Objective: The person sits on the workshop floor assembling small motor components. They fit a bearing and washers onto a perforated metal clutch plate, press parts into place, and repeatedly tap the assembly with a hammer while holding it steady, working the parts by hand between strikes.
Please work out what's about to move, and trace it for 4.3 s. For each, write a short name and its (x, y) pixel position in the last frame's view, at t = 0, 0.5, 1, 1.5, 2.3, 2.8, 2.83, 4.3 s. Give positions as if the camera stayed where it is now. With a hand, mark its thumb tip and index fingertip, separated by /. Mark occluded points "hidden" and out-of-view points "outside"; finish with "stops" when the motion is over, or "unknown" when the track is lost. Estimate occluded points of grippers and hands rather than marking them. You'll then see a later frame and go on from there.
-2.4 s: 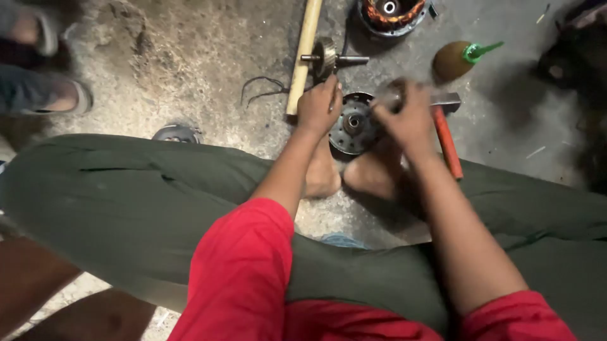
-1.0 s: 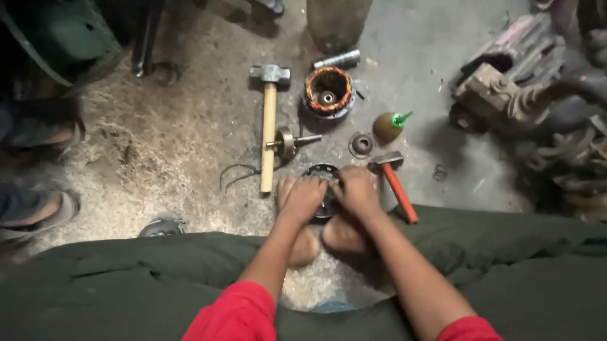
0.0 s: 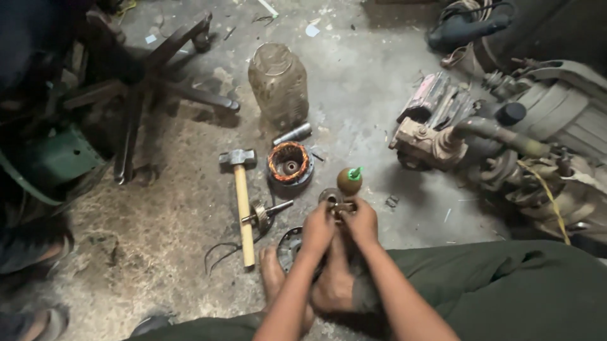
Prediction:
motor housing with copper windings and cable: (290, 165) (290, 165) (290, 162) (285, 166) (224, 150) (209, 164) (208, 165) (318, 242)
black perforated motor end cover: (298, 249) (298, 249) (298, 249) (318, 232) (354, 204) (362, 213) stops
dark metal punch: hidden (284, 204) hidden hidden (284, 225) stops
thin silver metal rod: hidden (292, 207) hidden hidden (302, 219) stops
left hand: (332, 215)/(329, 207) (290, 217)/(283, 215) (299, 180)/(293, 164) (304, 175)/(287, 168) (200, 172)/(189, 146) (148, 219)/(164, 170) (145, 221)/(162, 172) (297, 226)/(306, 233)
right hand: (342, 212)/(347, 202) (321, 221)/(326, 209) (313, 230)/(316, 213) (312, 229)/(312, 224) (371, 198)/(383, 190) (261, 237)/(270, 210) (264, 238)/(271, 212) (321, 226)/(316, 216)

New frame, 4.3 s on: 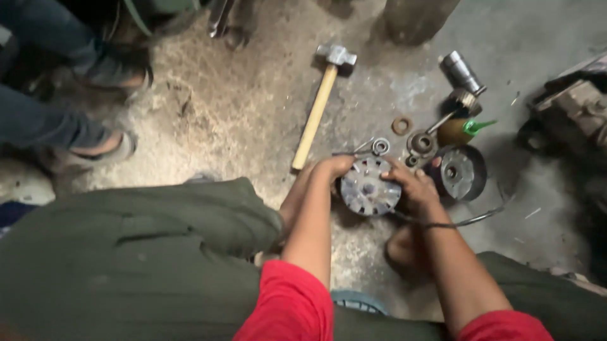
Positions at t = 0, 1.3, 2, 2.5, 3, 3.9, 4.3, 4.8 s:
left hand: (354, 160)/(358, 170) (388, 223)/(408, 200) (399, 206)/(404, 199) (445, 229)/(450, 195) (486, 191)/(487, 177) (469, 188)/(464, 189) (482, 169)/(485, 161) (484, 186)/(489, 175)
right hand: (389, 174)/(383, 160) (417, 189)/(411, 168) (512, 165)/(500, 180) (495, 170)/(486, 170) (463, 183)/(461, 178) (472, 196)/(486, 199) (481, 174)/(483, 183) (507, 181)/(504, 186)

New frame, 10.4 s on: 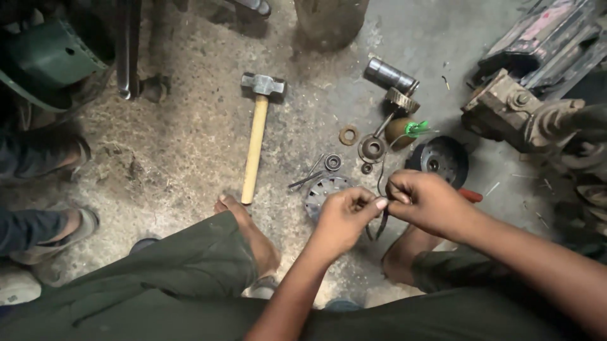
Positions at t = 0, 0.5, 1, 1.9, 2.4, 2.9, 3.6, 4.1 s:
motor housing with copper windings and cable: (329, 198) (329, 198) (327, 194) (323, 188) (316, 185) (314, 185) (324, 181) (319, 176)
left hand: (382, 202)/(376, 207) (390, 201)/(377, 210) (353, 182)/(361, 195) (357, 199)/(356, 192) (352, 194)/(354, 186) (356, 195)/(352, 180) (266, 148)/(261, 150) (348, 187)/(298, 154)
right hand: (392, 207)/(409, 199) (393, 195)/(402, 176) (414, 183)/(417, 161) (452, 108)/(442, 107) (505, 87)/(479, 98) (540, 13)/(533, 18) (307, 156)/(309, 153) (306, 146)/(309, 142)

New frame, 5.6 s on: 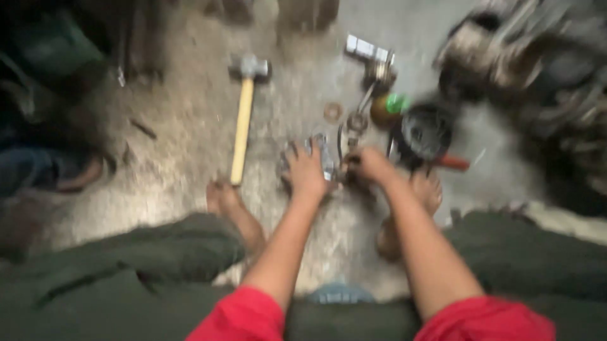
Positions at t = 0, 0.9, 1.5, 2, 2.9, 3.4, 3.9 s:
left hand: (342, 183)/(312, 138) (340, 187)/(318, 136) (344, 180)/(321, 135) (341, 180)/(325, 134) (335, 178)/(319, 131) (323, 165)/(293, 145) (338, 169)/(300, 136)
right hand: (346, 169)/(345, 163) (349, 169)/(349, 165) (354, 165)/(352, 158) (352, 164)/(350, 160) (349, 151)/(351, 151) (300, 139)/(304, 132) (310, 131)/(318, 131)

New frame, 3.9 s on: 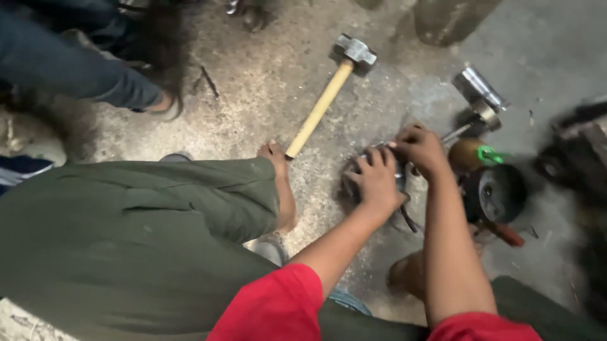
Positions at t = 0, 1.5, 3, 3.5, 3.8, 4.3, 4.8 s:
motor housing with copper windings and cable: (376, 178) (385, 172) (394, 166) (398, 170) (399, 177) (401, 190) (409, 177)
left hand: (401, 196)/(384, 146) (416, 199)/(413, 146) (453, 185)/(427, 171) (444, 169)/(423, 166) unknown
right hand: (392, 145)/(399, 148) (426, 132)/(423, 129) unknown

